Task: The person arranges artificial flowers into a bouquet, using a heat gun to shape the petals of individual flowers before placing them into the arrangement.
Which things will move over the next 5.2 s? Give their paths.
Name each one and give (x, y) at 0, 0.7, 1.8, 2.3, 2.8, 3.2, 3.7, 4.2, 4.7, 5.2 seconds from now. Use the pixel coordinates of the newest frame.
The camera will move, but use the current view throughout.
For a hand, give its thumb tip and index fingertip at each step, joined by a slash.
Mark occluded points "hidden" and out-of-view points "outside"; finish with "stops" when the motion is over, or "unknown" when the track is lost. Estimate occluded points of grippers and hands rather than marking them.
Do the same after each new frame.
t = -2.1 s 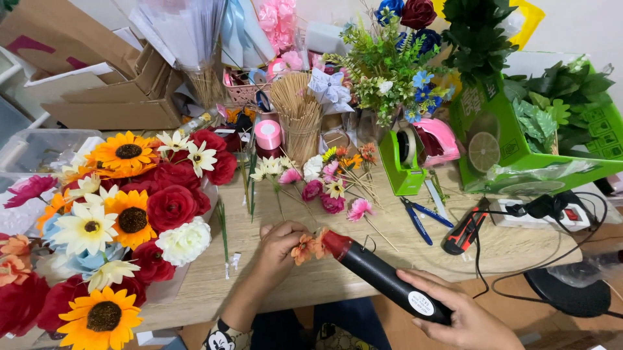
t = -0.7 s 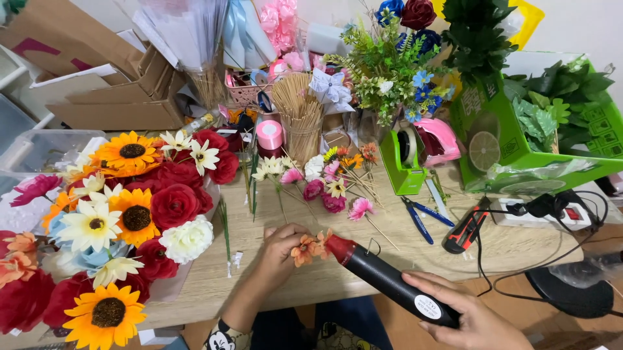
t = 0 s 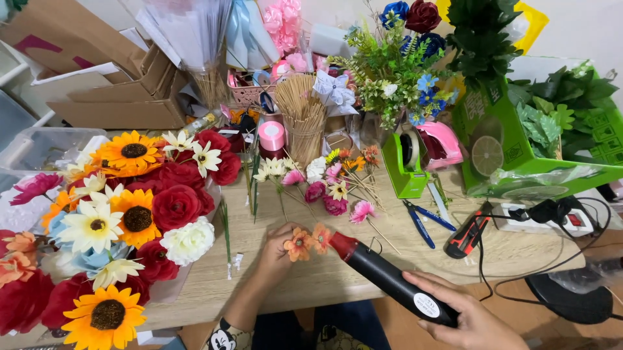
black heat gun with red nozzle: (392, 279) (351, 265) (308, 234) stops
peach-orange two-bloom flower sprig: (308, 243) (272, 230) (302, 267) (310, 267) (311, 240) (320, 241) (314, 238) (319, 229) (319, 229) (314, 228)
left hand: (310, 244)/(311, 248) (284, 237)/(281, 219) (302, 266)/(303, 254) (311, 269)/(316, 259) (314, 254)/(317, 246) (318, 251)/(321, 236) (317, 253)/(313, 251) (311, 245)/(314, 241) (312, 245)/(313, 242) (313, 245)/(316, 236)
right hand: (421, 325)/(402, 276) (388, 308)/(376, 259) (326, 247)/(320, 230) (324, 248)/(319, 233) (352, 237)/(345, 234) (324, 244)/(328, 243) (321, 252)/(322, 244) (323, 249)/(324, 248) (318, 252)/(319, 251) (319, 257)/(321, 254)

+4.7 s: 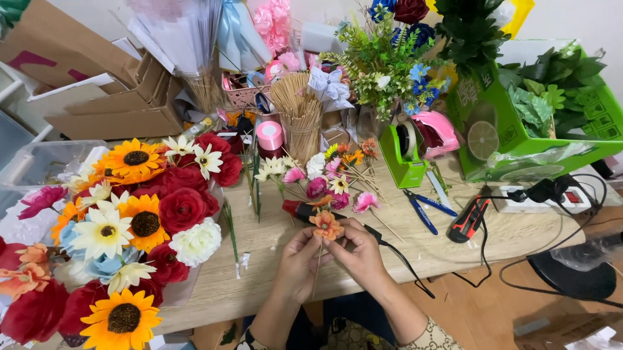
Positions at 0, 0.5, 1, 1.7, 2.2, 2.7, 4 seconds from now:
peach-orange two-bloom flower sprig: (324, 220) (319, 218) (321, 231) (331, 228) (338, 235) (333, 242) (337, 256)
left hand: (318, 236)/(319, 233) (319, 236)/(322, 227) (316, 242)/(320, 234) (318, 241)/(326, 239) (334, 256)/(330, 247) (325, 253)/(328, 250) (328, 255)/(336, 257)
right hand: (325, 242)/(326, 241) (326, 246)/(328, 243) (333, 248)/(331, 238) (327, 253)/(325, 247) (334, 258)/(329, 251) (342, 250)/(332, 240) (340, 249)/(336, 228)

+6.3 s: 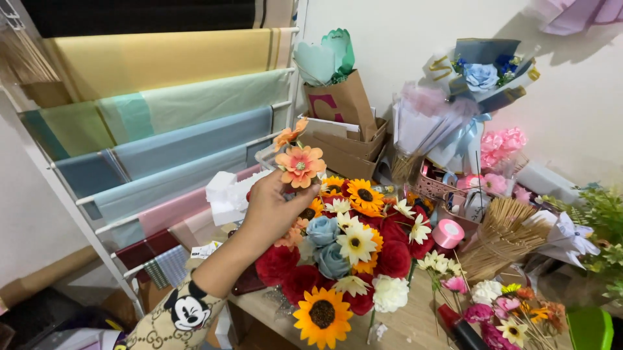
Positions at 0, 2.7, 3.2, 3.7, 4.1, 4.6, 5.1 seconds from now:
black heat gun with red nozzle: (465, 332) (465, 332) (465, 332) (465, 332) outside outside outside
peach-orange two-bloom flower sprig: (297, 157) (355, 172) (361, 172) stops
left hand: (313, 192)/(308, 185) (355, 203)/(347, 193) (345, 202)/(345, 182) outside (454, 342)/(462, 335) (439, 324)/(444, 317) (462, 314)/(458, 311)

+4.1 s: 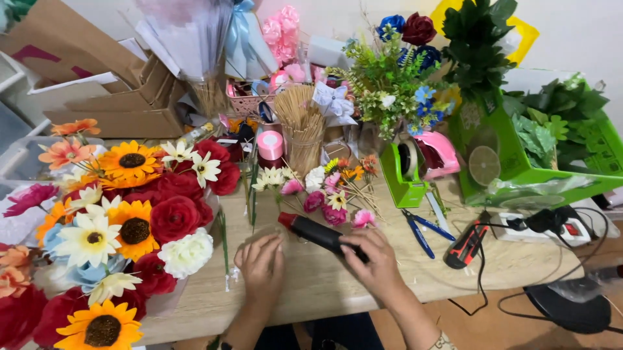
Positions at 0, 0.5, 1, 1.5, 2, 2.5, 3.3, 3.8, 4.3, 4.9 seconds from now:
black heat gun with red nozzle: (325, 237) (332, 243) (363, 259) (362, 258) (359, 254) (359, 255) (361, 256) (363, 258) (376, 246) (388, 251)
cream two-bloom daisy sprig: (273, 177) (273, 177) (273, 177) (273, 177) (273, 171) (283, 155) (282, 167) (280, 174) (281, 182) (285, 184)
left hand: (279, 248)/(282, 239) (267, 240)/(269, 231) (286, 217)/(285, 215) (286, 205)/(281, 209) (272, 194)/(271, 203) (285, 186)/(284, 174) (279, 187)/(282, 180) (283, 190)/(287, 183) (288, 193)/(292, 192) (292, 198)/(295, 187)
right hand: (340, 254)/(339, 240) (337, 261)/(338, 229) (368, 276)/(367, 242) (368, 274)/(367, 241) (365, 271)/(365, 240) (365, 273)/(366, 241) (376, 280)/(375, 237) (368, 289)/(371, 259) (398, 287)/(386, 250) (421, 285)/(391, 255)

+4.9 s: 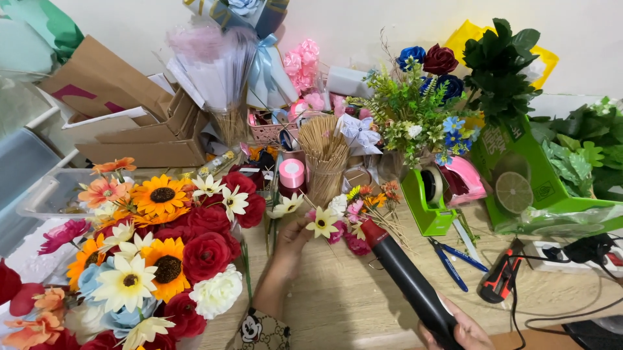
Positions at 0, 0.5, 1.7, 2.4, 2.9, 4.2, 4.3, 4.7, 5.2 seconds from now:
black heat gun with red nozzle: (411, 282) (413, 287) (405, 282) (411, 289) (417, 305) (412, 291) (413, 291) (417, 292) (423, 303)
cream two-bloom daisy sprig: (305, 214) (323, 227) (332, 240) (327, 237) (329, 240) (336, 249) (340, 251) (341, 251) (333, 243)
left hand: (313, 229)/(317, 218) (322, 234)/(326, 222) (328, 251)/(335, 241) (327, 245)/(333, 240) (329, 249)/(333, 247) (333, 259)/(338, 254) (333, 260)/(336, 261) (334, 261)/(336, 262) (330, 252)/(335, 248)
right hand: (457, 328)/(419, 291) (460, 325)/(429, 284) (445, 312)/(417, 276) (457, 324)/(427, 284) (464, 339)/(432, 296) (456, 324)/(429, 282) (456, 326)/(429, 283) (457, 325)/(432, 284) (464, 334)/(438, 295)

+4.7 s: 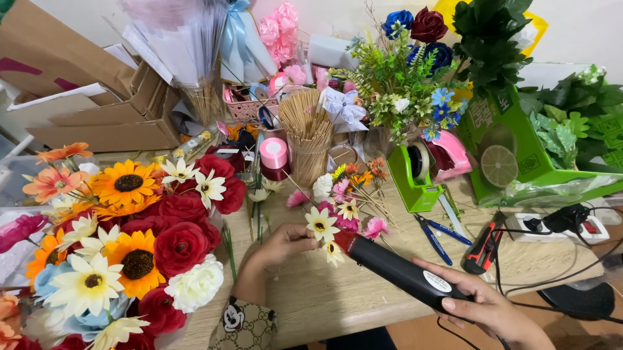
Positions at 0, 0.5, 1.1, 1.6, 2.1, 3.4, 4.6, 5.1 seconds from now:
black heat gun with red nozzle: (403, 273) (409, 283) (405, 262) (387, 265) (390, 258) (396, 248) (400, 281) (396, 308)
cream two-bloom daisy sprig: (325, 234) (317, 227) (325, 230) (327, 240) (326, 236) (307, 205) (298, 235) (301, 243)
left hand: (319, 244)/(321, 245) (314, 236)/(319, 232) (310, 232)/(318, 224) (315, 233)/(319, 239) (311, 229)/(317, 233) (298, 218)/(309, 207) (300, 242)/(297, 228) (304, 249)/(302, 238)
right hand: (443, 305)/(417, 263) (449, 313)/(423, 274) (449, 300)/(421, 254) (427, 300)/(404, 254) (436, 298)/(408, 252) (428, 281)/(414, 241) (437, 332)/(422, 276) outside/(416, 294)

